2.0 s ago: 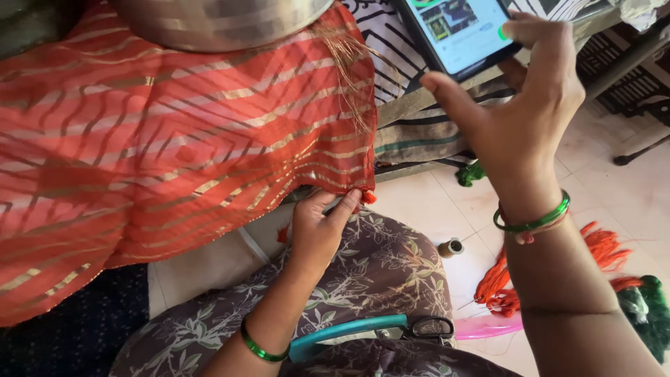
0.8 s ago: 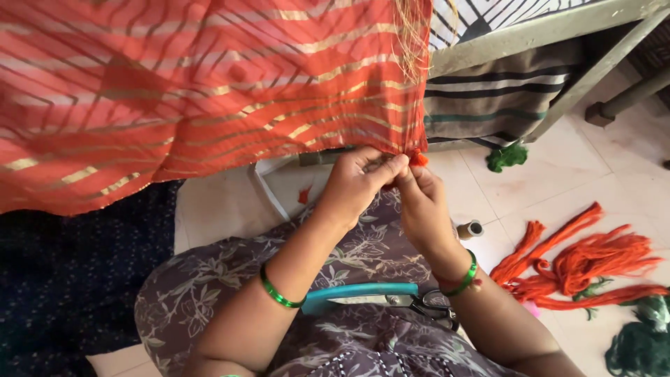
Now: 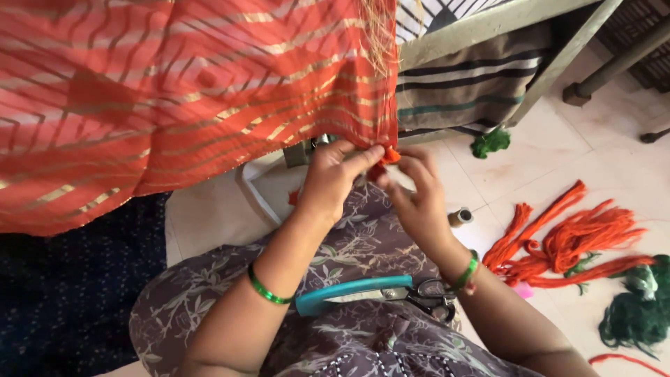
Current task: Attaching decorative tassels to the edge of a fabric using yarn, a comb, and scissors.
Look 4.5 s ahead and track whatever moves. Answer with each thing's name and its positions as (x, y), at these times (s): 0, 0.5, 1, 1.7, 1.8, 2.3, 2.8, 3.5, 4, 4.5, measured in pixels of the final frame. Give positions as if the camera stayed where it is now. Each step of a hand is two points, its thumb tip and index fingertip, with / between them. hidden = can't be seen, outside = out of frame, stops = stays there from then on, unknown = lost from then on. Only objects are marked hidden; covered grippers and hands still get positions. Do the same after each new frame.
red fabric with gold stripes: (199, 89) (212, 98) (203, 95) (190, 97) (189, 96) (192, 98) (185, 100) (185, 91) (187, 96) (183, 87)
teal comb: (353, 291) (354, 294) (427, 171) (426, 189) (424, 151) (425, 189) (356, 287) stops
short orange yarn bundle: (377, 172) (370, 161) (372, 158) (365, 175) (359, 186) (362, 171) (376, 183) (379, 180) (370, 173) (374, 172)
left hand: (377, 153)/(384, 151) (374, 131)/(385, 137) (373, 139)/(376, 150) (370, 142)/(376, 154) (369, 144)/(372, 157) (368, 143)/(372, 154) (372, 171)/(383, 174) (380, 151)/(393, 155) (372, 149)/(377, 152) (356, 144)/(363, 145)
right hand: (379, 188)/(377, 182) (375, 301)/(371, 282) (438, 169)/(417, 168) (443, 168)/(420, 171) (444, 163)/(421, 162) (439, 184)/(424, 186) (396, 155)/(389, 147) (415, 129)/(396, 116) (415, 141)/(411, 140) (564, 150)/(553, 152)

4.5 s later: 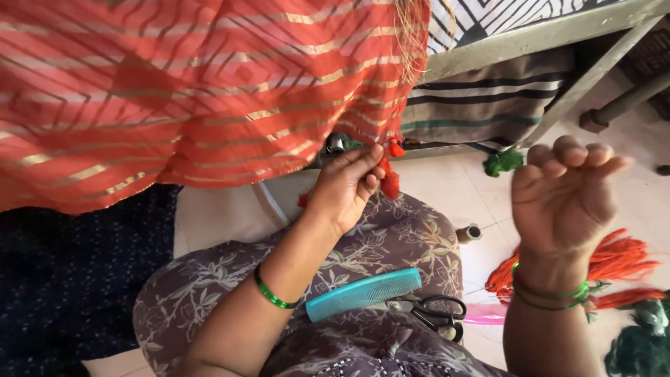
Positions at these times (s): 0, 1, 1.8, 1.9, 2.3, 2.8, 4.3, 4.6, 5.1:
short orange yarn bundle: (388, 180) (384, 180) (368, 161) (366, 159) (309, 205) (348, 174) (362, 166) (364, 173) (367, 184)
left hand: (372, 152)/(379, 153) (381, 161)/(390, 164) (365, 161)/(369, 155) (363, 161)/(365, 152) (383, 169)/(384, 165) (374, 167)/(376, 160) (382, 158)/(379, 155) (392, 162)/(390, 155) (358, 145)/(358, 150)
right hand: (585, 172)/(573, 173) (386, 215)/(393, 183) (362, 148)/(345, 138) (360, 143)/(339, 127) (386, 147)/(383, 132) (397, 172)/(383, 168) (385, 147)/(377, 138) (404, 151)/(407, 150) (396, 155)/(394, 157)

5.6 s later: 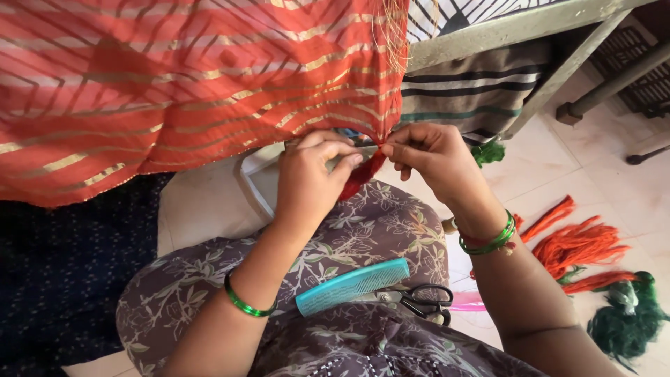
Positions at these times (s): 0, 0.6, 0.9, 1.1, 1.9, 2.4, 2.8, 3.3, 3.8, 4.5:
red fabric with gold stripes: (199, 79) (197, 76) (197, 81) (196, 82) (195, 83) (198, 93) (197, 95) (198, 88) (194, 91) (189, 83)
left hand: (359, 156)/(353, 151) (378, 160)/(372, 160) (381, 158)/(378, 154) (379, 156)/(374, 158) (377, 168)/(374, 166) (391, 187)/(388, 172) (386, 159)/(400, 135) (366, 151)/(359, 152) (384, 159)/(382, 156) (365, 161)/(357, 158)
right hand: (387, 150)/(386, 151) (384, 150)/(385, 148) (395, 158)/(395, 154) (387, 151)/(387, 145) (389, 169)/(387, 154) (394, 173)/(395, 171) (404, 166)/(402, 159) (407, 162)/(389, 155) (400, 164)/(398, 155) (380, 165)/(368, 149)

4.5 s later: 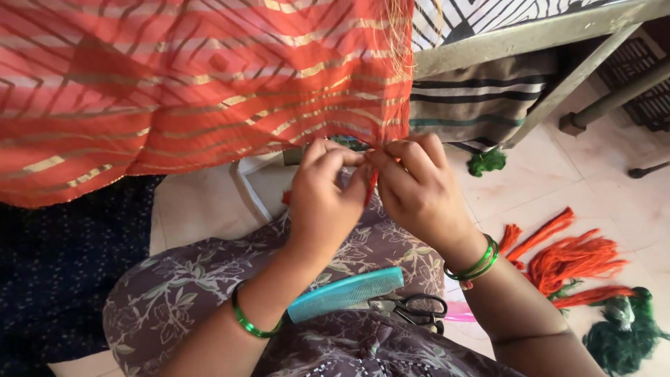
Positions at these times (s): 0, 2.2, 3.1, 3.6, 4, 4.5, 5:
red fabric with gold stripes: (197, 82) (205, 61) (188, 69) (198, 71) (192, 74) (181, 77) (149, 116)
black-handled scissors: (398, 306) hidden (453, 214) (498, 192) (462, 170) (425, 153) (424, 158)
short orange yarn bundle: (372, 185) (371, 144) (359, 145) (372, 145) (360, 166) (366, 158) (364, 166)
left hand: (369, 165)/(361, 161) (369, 149)/(369, 150) (350, 152)/(346, 155) (377, 122)/(382, 117) (361, 144)/(366, 137) (363, 146)/(372, 145) (365, 148)/(373, 149)

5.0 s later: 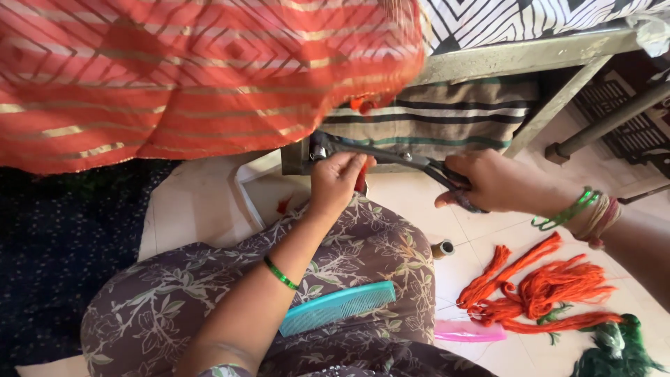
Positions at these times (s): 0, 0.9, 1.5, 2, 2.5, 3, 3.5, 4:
black-handled scissors: (419, 163) (382, 308) stops
short orange yarn bundle: (362, 176) (322, 259) (281, 250) (254, 223) (417, 156) (413, 231) (423, 247) (404, 242)
white plastic tray: (281, 195) (281, 195) (281, 195) (281, 195) (294, 197) (267, 202) (254, 191) (254, 191)
left hand: (363, 158)/(371, 160) (279, 286)/(292, 288) (264, 232)/(279, 236) (154, 230)/(171, 229) (280, 218)/(270, 212) (332, 233)/(328, 222) (330, 228)/(331, 231) (367, 251)/(368, 222)
right hand: (439, 209)/(454, 175) (350, 219)/(337, 212) (308, 235)/(301, 224) (326, 219)/(320, 210) (413, 164)/(409, 154) (427, 231)/(429, 225) (454, 257)/(457, 251) (410, 243)/(410, 236)

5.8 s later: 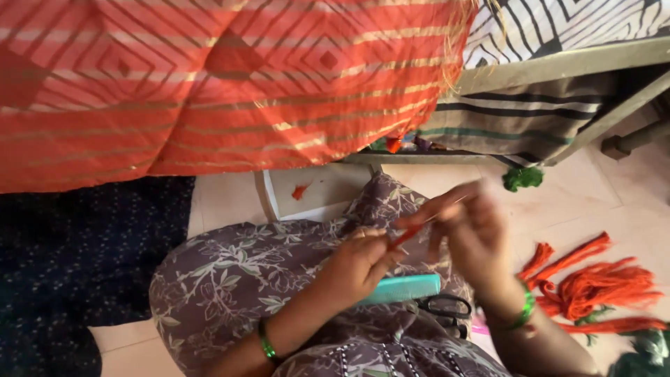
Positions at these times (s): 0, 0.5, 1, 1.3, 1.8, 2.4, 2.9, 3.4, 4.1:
red fabric with gold stripes: (225, 82) (225, 82) (244, 78) (224, 85) (216, 100) (225, 97) (249, 94) (245, 100) (247, 105)
black-handled scissors: (429, 306) (429, 306) (429, 306) (429, 306) (429, 306) (429, 306) (429, 306) (428, 308) (501, 246)
short orange yarn bundle: (414, 230) (554, 226) (455, 239) (416, 198) (379, 200) (420, 195) (519, 262) (443, 243) (443, 243)
left hand: (401, 264)/(390, 249) (372, 175)/(365, 142) (381, 144)/(390, 149) (363, 162)/(367, 160) (371, 186)/(375, 176) (370, 162)/(372, 161) (403, 144)/(413, 141) (415, 153)/(421, 150) (400, 147)/(406, 151)
right hand: (452, 208)/(450, 205) (618, 187)/(611, 187) (449, 199)/(449, 193) (401, 166)/(393, 157) (398, 180)/(388, 171) (479, 194)/(477, 188) (431, 233)/(425, 225) (437, 335)/(422, 315) (526, 289)/(528, 279)

